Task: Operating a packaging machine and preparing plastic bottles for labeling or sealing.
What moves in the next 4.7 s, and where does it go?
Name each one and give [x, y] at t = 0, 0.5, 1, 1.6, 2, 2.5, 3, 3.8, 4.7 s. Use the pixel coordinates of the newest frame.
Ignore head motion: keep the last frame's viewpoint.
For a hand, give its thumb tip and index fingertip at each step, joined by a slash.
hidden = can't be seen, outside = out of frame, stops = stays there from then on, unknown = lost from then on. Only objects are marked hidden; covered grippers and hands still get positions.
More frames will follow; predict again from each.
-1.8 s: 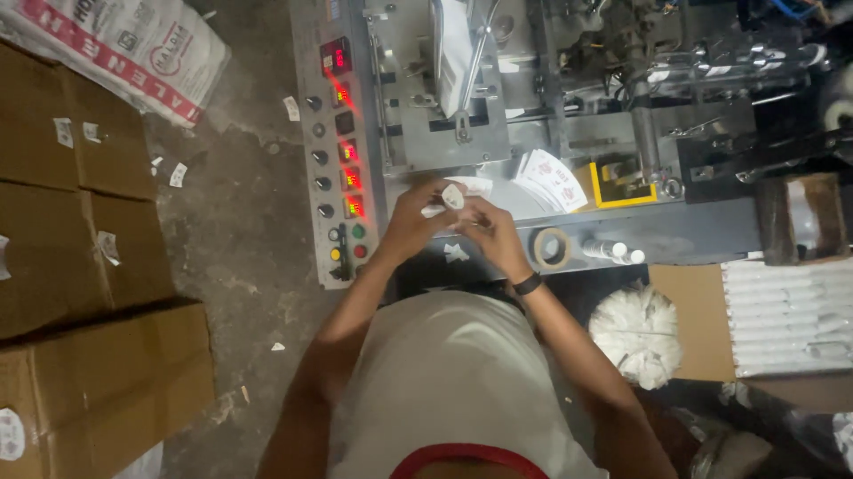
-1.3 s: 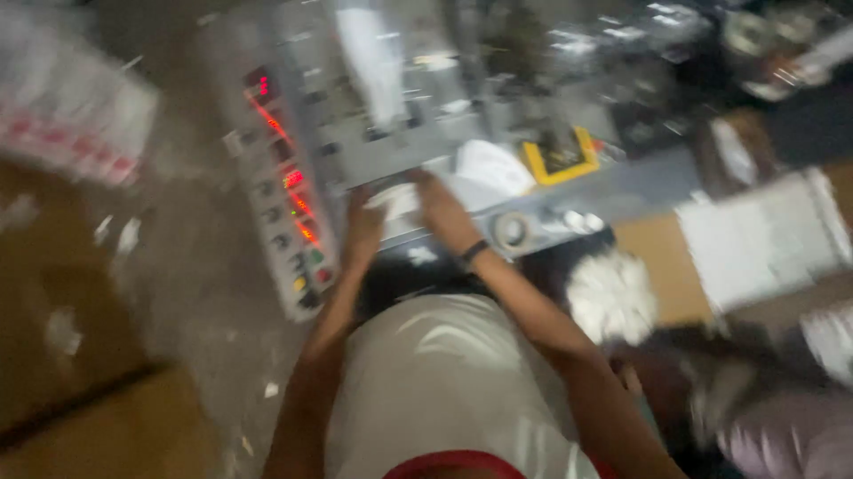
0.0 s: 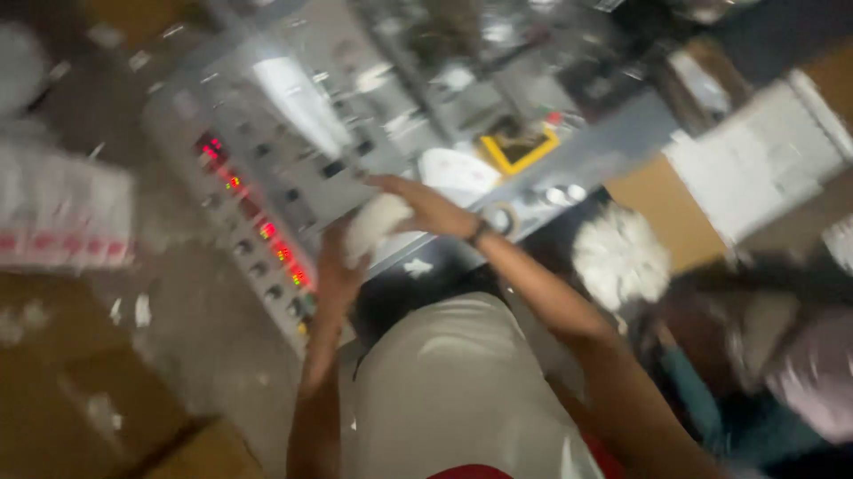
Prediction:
stack of white paper cup blanks: [376, 224] [385, 218] [288, 13] [284, 67] stops
stack of printed paper cup blanks: hidden hidden hidden [439, 159] [449, 143] [331, 213] [337, 238] [352, 243] [341, 247]
left hand: [367, 253]/[350, 222] [371, 243]/[344, 217] [269, 213]/[232, 189] [318, 106]/[305, 106] [324, 107]/[313, 113] [287, 179]/[319, 181] [316, 219]/[310, 205] [396, 243]/[398, 228] [394, 225]/[395, 227]
right hand: [391, 234]/[370, 180] [407, 230]/[407, 184] [321, 90]/[297, 58] [456, 174]/[461, 151] [464, 167]/[466, 139] [348, 260]/[320, 213] [362, 253]/[348, 232] [438, 244]/[443, 241] [468, 206]/[476, 183]

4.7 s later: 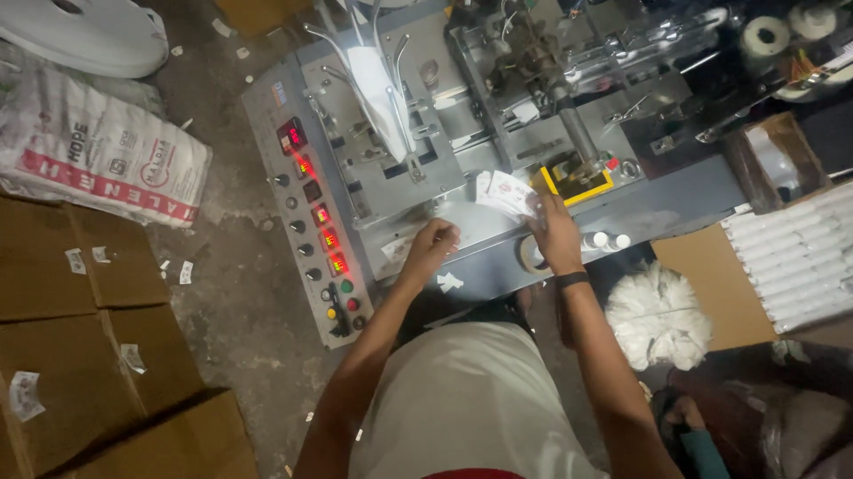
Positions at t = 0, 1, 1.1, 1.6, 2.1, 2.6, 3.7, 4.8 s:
stack of printed paper cup blanks: [403, 246] [380, 262] [380, 262] [414, 252] [427, 247] [426, 244] hidden hidden
small bunch of printed paper cup blanks: hidden hidden hidden hidden hidden [496, 194] [410, 216] [422, 202]
left hand: [454, 231]/[454, 233] [397, 160]/[417, 175] [404, 151]/[416, 179] [409, 268]/[408, 251] [416, 265]/[416, 248] [416, 263]/[416, 244] [361, 161]/[388, 197] [421, 186]/[430, 182]
right hand: [525, 218]/[535, 198] [427, 237]/[421, 214] [428, 231]/[425, 215] [439, 242]/[444, 227] [473, 241]/[480, 225] [516, 213]/[512, 189] [428, 237]/[421, 224] [431, 253]/[423, 200]

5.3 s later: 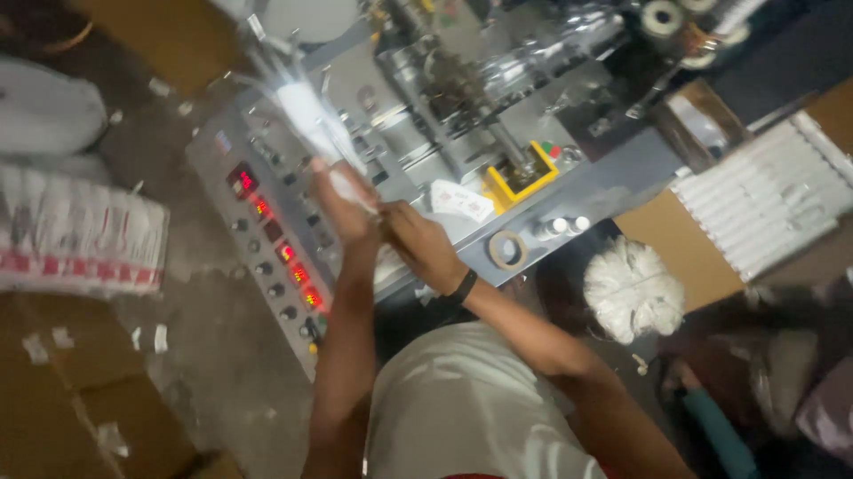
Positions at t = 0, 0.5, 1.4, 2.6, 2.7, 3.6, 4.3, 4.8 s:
stack of printed paper cup blanks: hidden [369, 264] [386, 256] [403, 236] [402, 236] [383, 235] stops
small bunch of printed paper cup blanks: hidden hidden hidden [458, 193] [458, 187] [363, 178] [347, 199] hidden
left hand: [313, 167]/[347, 186] [317, 234]/[338, 242] [403, 233]/[397, 213] [394, 252]/[390, 235] [401, 243]/[392, 223] [297, 149]/[360, 167] [270, 175]/[340, 187] [341, 195]/[366, 198]
right hand: [385, 239]/[383, 219] [404, 269]/[389, 249] [432, 255]/[425, 216] [472, 212]/[472, 191] [469, 209]/[471, 187] [377, 225]/[381, 203] [375, 233]/[378, 214] [404, 233]/[403, 206]

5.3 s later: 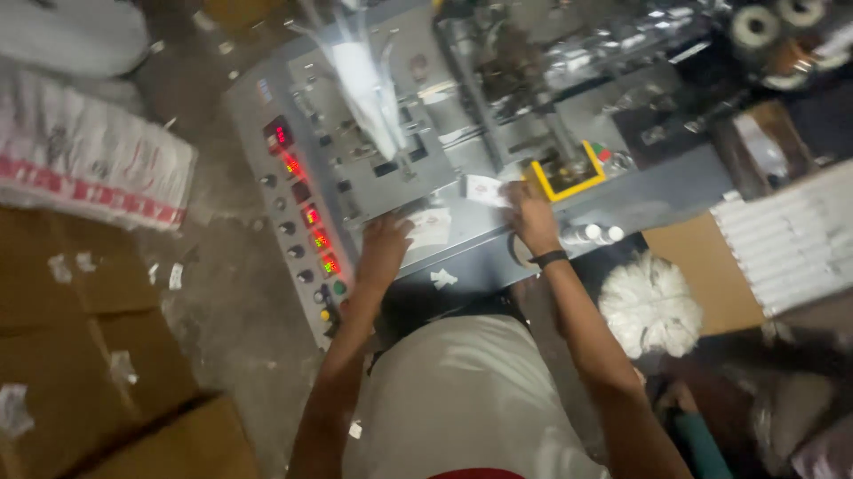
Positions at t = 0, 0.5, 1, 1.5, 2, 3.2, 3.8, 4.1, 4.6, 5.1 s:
small bunch of printed paper cup blanks: [489, 192] [401, 222] hidden hidden hidden hidden hidden hidden hidden hidden
small bunch of printed paper cup blanks: hidden hidden hidden [492, 187] [427, 217] hidden hidden hidden hidden hidden
small bunch of printed paper cup blanks: hidden hidden hidden hidden hidden [488, 187] [424, 221] hidden hidden hidden
left hand: [412, 242]/[413, 225] [358, 194]/[388, 201] [443, 199]/[430, 225] [428, 241]/[427, 222] [417, 204]/[420, 191] [418, 235]/[418, 214] [395, 189]/[419, 204] [444, 205]/[437, 218] [425, 233]/[421, 215] [424, 238]/[420, 212]
right hand: [504, 210]/[504, 192] [412, 260]/[401, 220] [413, 270]/[416, 251] [500, 206]/[499, 191] [438, 252]/[430, 212] [502, 203]/[503, 183] [421, 243]/[436, 199] [422, 264]/[424, 254] [485, 206]/[486, 182] [501, 207]/[501, 186]

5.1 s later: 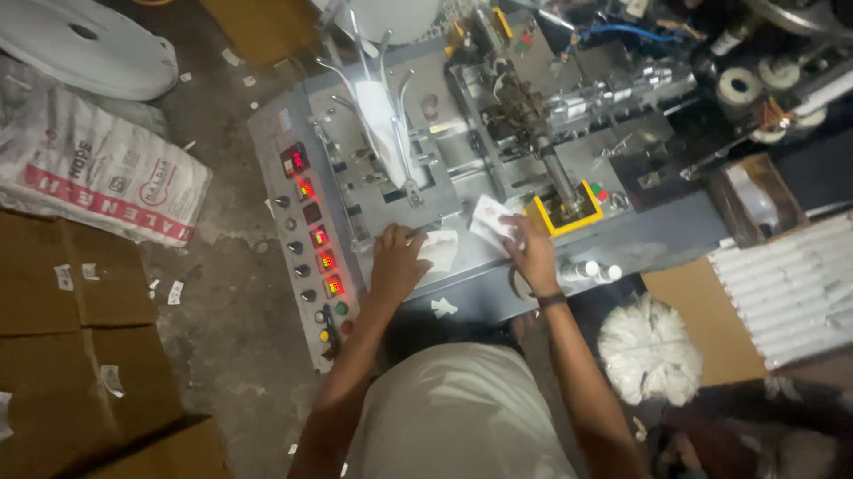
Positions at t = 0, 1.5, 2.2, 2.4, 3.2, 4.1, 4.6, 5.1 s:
stack of printed paper cup blanks: [436, 250] [436, 257] [434, 258] [413, 268] [430, 247] [442, 250] [445, 246] [447, 243]
small bunch of printed paper cup blanks: hidden [487, 233] [489, 233] [449, 241] hidden hidden hidden hidden
small bunch of printed paper cup blanks: hidden hidden hidden hidden hidden [484, 224] [440, 262] [417, 258]
left hand: [427, 266]/[425, 240] [424, 269]/[426, 250] [429, 264]/[422, 241] [446, 241]/[449, 222] [413, 239]/[422, 242] [443, 254]/[433, 232] [422, 235]/[440, 241] [393, 231]/[420, 248]
right hand: [502, 241]/[503, 221] [495, 244]/[498, 225] [493, 250]/[498, 231] [467, 270]/[466, 239] [409, 298]/[407, 278] [492, 257]/[494, 229] [427, 287]/[435, 239] [419, 292]/[427, 244]

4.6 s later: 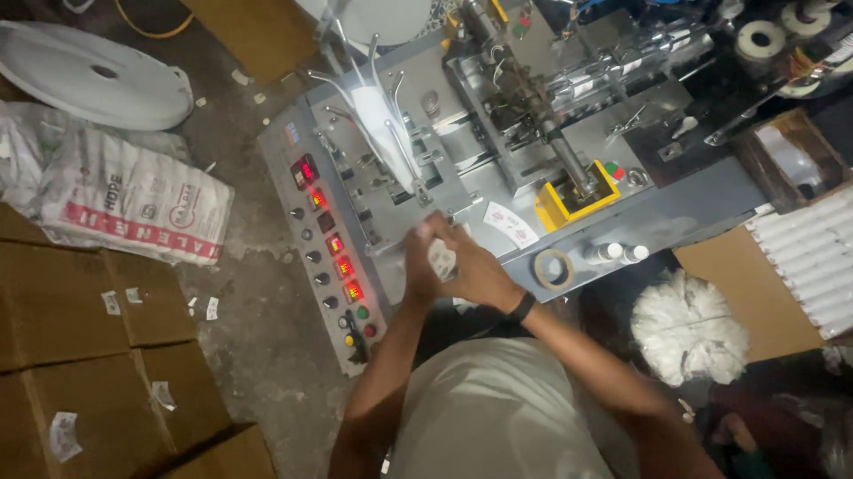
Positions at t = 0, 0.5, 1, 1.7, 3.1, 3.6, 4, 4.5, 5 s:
stack of printed paper cup blanks: [445, 240] [447, 236] [426, 250] [442, 250] [447, 257] [452, 250] [454, 252] [453, 285] [453, 270]
small bunch of printed paper cup blanks: [441, 257] [418, 254] hidden hidden hidden hidden hidden hidden hidden
left hand: [421, 231]/[440, 235] [391, 230]/[421, 244] [363, 233]/[393, 245] [417, 225]/[420, 235] [450, 256]/[430, 234] [450, 253]/[432, 239] [459, 260]/[440, 232] [461, 294]/[460, 289] [452, 299]/[435, 250]
right hand: [430, 283]/[434, 234] [424, 288]/[427, 240] [451, 252]/[442, 216] [437, 274]/[444, 246] [475, 240]/[471, 214] [469, 244]/[473, 224] [463, 250]/[464, 227] [452, 271]/[441, 252] [469, 291]/[459, 241]

